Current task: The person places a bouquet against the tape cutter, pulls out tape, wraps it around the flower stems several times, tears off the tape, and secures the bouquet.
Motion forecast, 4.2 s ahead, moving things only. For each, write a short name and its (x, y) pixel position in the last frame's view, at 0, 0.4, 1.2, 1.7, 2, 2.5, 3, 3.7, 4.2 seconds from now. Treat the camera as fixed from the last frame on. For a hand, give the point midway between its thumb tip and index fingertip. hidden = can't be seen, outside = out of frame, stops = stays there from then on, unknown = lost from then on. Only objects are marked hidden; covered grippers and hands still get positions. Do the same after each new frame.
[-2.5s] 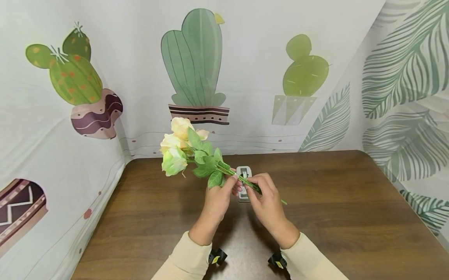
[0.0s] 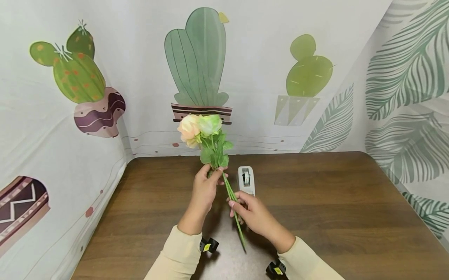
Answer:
bouquet of peach and green roses: (216, 161) (218, 163) (221, 169) (223, 172) (223, 173) (224, 175) stops
left hand: (218, 165) (218, 168) (220, 174) (221, 178) (221, 179) (222, 182) (221, 185) stops
right hand: (223, 202) (223, 208) (225, 214) (227, 218) (226, 216) stops

